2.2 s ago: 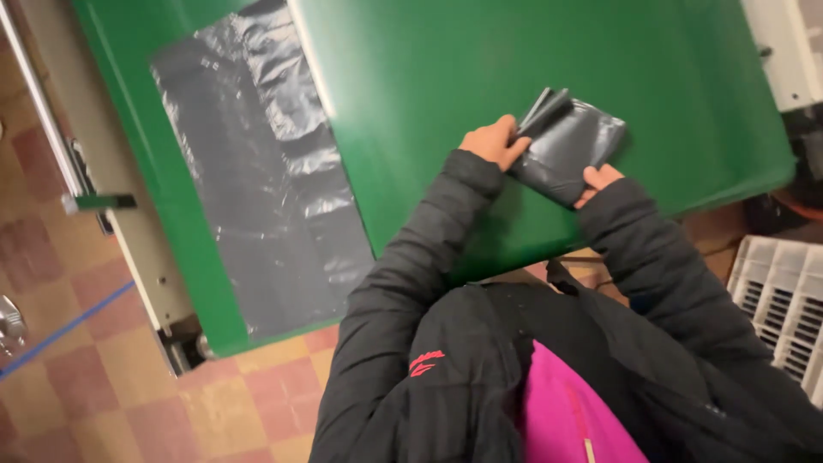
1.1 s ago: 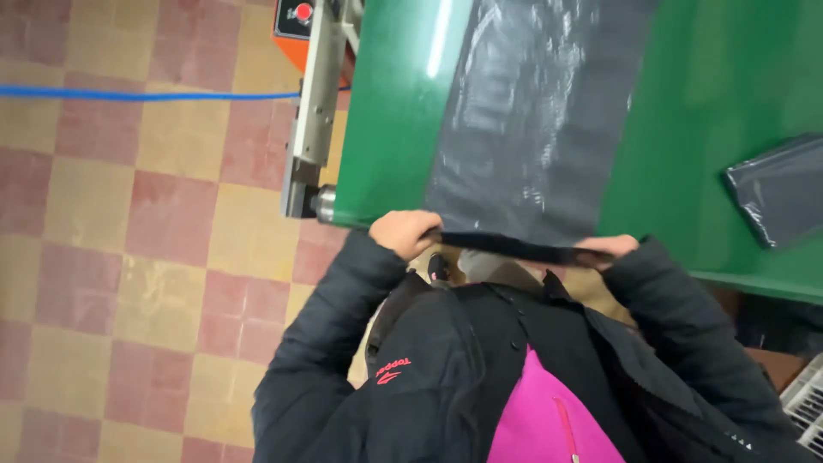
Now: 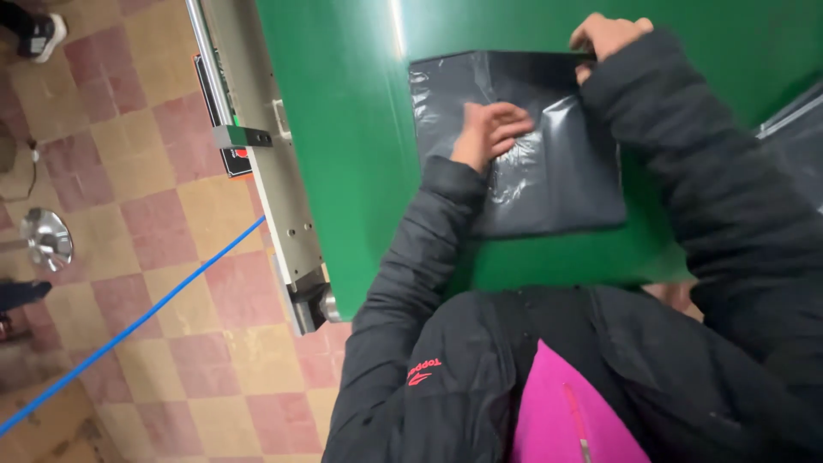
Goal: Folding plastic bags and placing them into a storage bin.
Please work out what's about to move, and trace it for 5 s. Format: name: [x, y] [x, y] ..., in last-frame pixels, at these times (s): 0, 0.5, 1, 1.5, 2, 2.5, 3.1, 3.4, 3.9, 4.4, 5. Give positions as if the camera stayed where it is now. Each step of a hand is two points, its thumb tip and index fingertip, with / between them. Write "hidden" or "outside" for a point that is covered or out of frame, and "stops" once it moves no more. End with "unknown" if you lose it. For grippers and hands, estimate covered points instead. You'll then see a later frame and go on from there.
dark gray plastic bag: [797, 141] [797, 141] [797, 141] [797, 141] [797, 141] [797, 141] [797, 141] [797, 141] [724, 98] outside hidden
dark gray plastic bag: [521, 148] [527, 180] [526, 167] [539, 178] [550, 172] [553, 180] [554, 164] [603, 189] [677, 112] [743, 128] hidden
left hand: [496, 117]/[515, 114] [382, 143]/[444, 135] [564, 170]/[587, 153] [436, 201]/[446, 178] [481, 242]/[482, 239] [487, 250]/[491, 248] [532, 172]/[512, 155] [578, 196]/[571, 184] [695, 86]/[667, 68] [798, 146]/outside outside
right hand: [581, 82]/[586, 62] [625, 157]/[620, 151] unknown

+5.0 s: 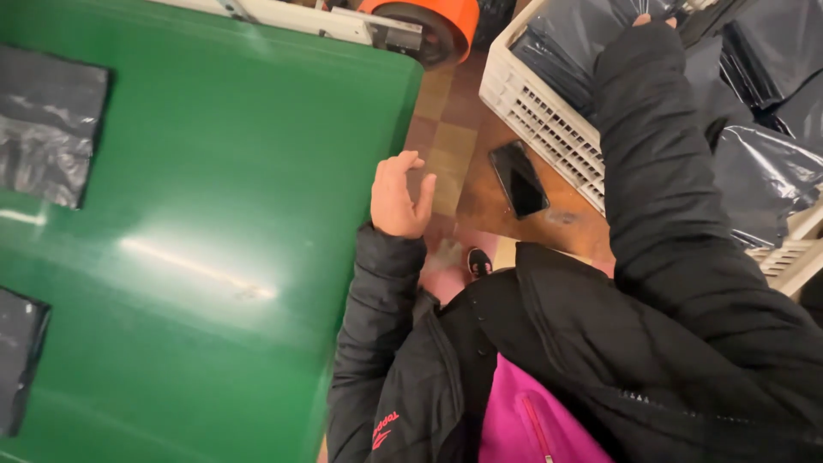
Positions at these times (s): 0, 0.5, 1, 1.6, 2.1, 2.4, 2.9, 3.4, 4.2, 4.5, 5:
dark gray plastic bag: [46, 125] [46, 125] [304, 221] [332, 225] [344, 177] [337, 188] [323, 223] [328, 248] [355, 265] [386, 240] [386, 240]
dark gray plastic bag: [19, 360] [19, 360] [19, 360] [19, 360] [19, 360] [19, 360] [19, 360] [19, 360] [19, 360] outside outside
left hand: [429, 174]/[412, 152] [410, 229]/[390, 211] [386, 269]/[377, 257] [299, 252]/[299, 248] [285, 182]/[268, 182] [342, 189]/[349, 171] [312, 273]/[320, 248] [385, 281]/[379, 283] [357, 279]/[339, 277] [395, 425]/[345, 408] [361, 449]/[353, 446]

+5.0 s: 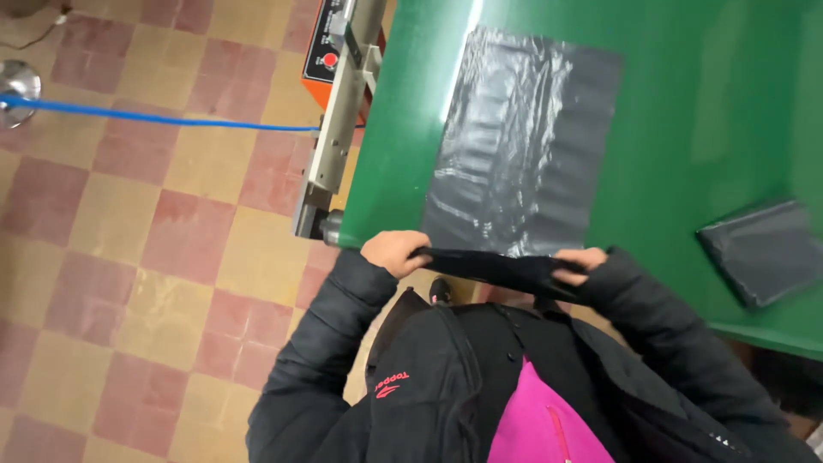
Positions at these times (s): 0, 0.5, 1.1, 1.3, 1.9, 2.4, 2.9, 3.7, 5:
dark gray plastic bag: [765, 252] [765, 252] [765, 252] [765, 252] [765, 252] [765, 252] [765, 252] [651, 210] hidden
dark gray plastic bag: [521, 161] [542, 141] [529, 143] [506, 152] [526, 170] [536, 191] [699, 200] [581, 171] hidden
left hand: [425, 256]/[422, 248] [499, 67]/[491, 55] [459, 94]/[499, 115] [399, 112]/[445, 132] [471, 222]/[469, 219] [518, 161]/[501, 146] [661, 169]/[653, 156] [585, 158]/[575, 145] [600, 249]/[606, 237]
right hand: [554, 272]/[548, 265] [617, 90]/[630, 78] [581, 120]/[577, 107] [568, 192]/[558, 179] [482, 228]/[471, 208] [540, 206]/[531, 197] [712, 223]/[747, 223] [632, 203]/[680, 188] unknown

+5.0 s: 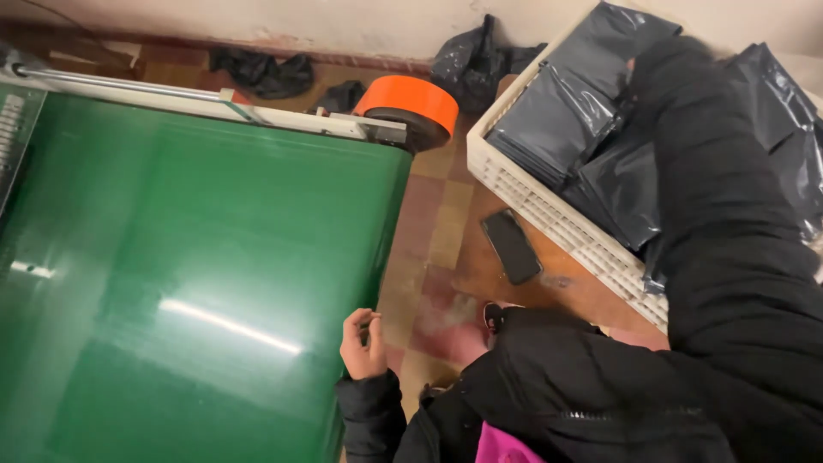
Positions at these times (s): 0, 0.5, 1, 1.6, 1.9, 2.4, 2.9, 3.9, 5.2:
dark gray plastic bag: hidden hidden [211, 240] [325, 237] [331, 273] [311, 269] [315, 280] [271, 300] [257, 449]
dark gray plastic bag: hidden hidden [226, 419] [226, 419] [226, 419] [226, 419] [226, 419] [226, 419] [260, 439]
left hand: [376, 322]/[369, 312] [399, 320]/[392, 314] [409, 318]/[386, 307] [410, 317]/[376, 295] [399, 332]/[398, 320] [267, 306]/[280, 301] [288, 310]/[290, 313] [327, 333]/[290, 332] [362, 448]/[316, 439]

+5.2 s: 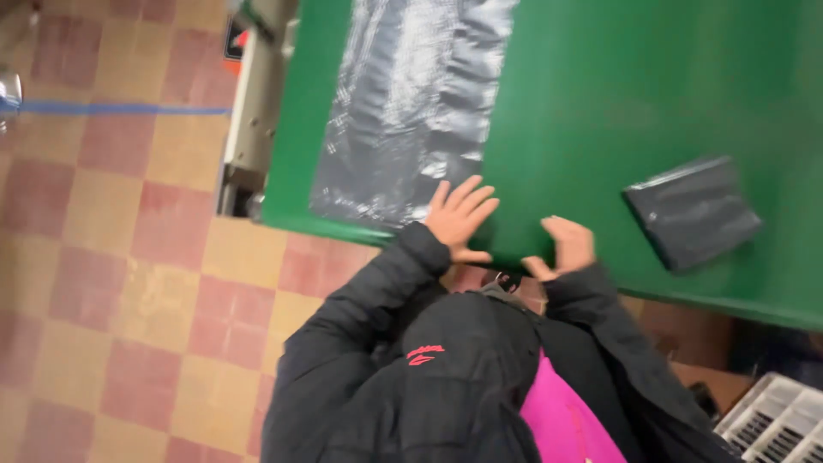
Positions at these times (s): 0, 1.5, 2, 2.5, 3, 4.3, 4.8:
dark gray plastic bag: [414, 96] [492, 161] [524, 146] [503, 159] [509, 126] [515, 174] [542, 149]
left hand: [493, 253]/[493, 195] [444, 79]/[433, 70] [496, 104]/[522, 115] [419, 89]/[449, 101] [543, 140]/[554, 138] [512, 130]/[508, 153] [553, 126]/[544, 108]
right hand: [529, 259]/[548, 223] [555, 112]/[574, 89] [586, 118]/[590, 108] [582, 158]/[580, 148] unknown

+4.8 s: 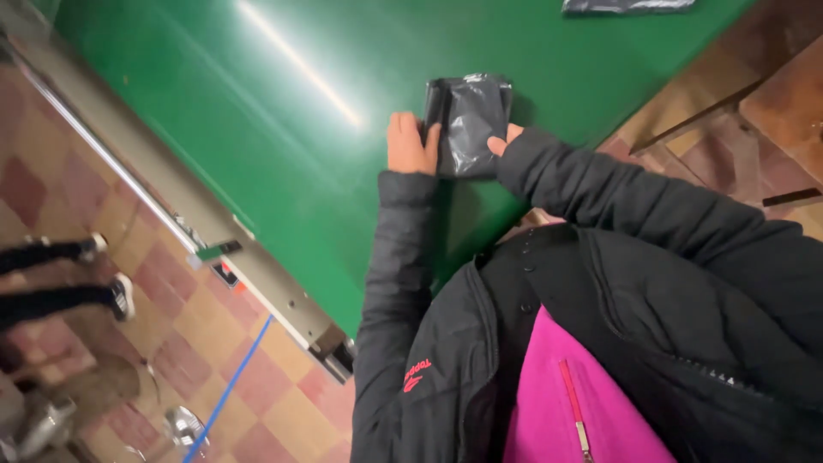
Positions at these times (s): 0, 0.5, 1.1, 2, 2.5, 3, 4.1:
dark gray plastic bag: [628, 6] [628, 6] outside hidden hidden hidden hidden
dark gray plastic bag: [468, 125] outside [607, 10] hidden hidden hidden hidden
dark gray plastic bag: hidden hidden hidden outside outside [627, 46] [549, 59]
left hand: [441, 129]/[420, 126] outside [566, 12]/outside [598, 89]/[587, 68] [635, 105]/[620, 51] [704, 163]/[717, 135] [537, 59]/[515, 43]
right hand: [492, 139]/[490, 128] outside outside outside outside outside outside

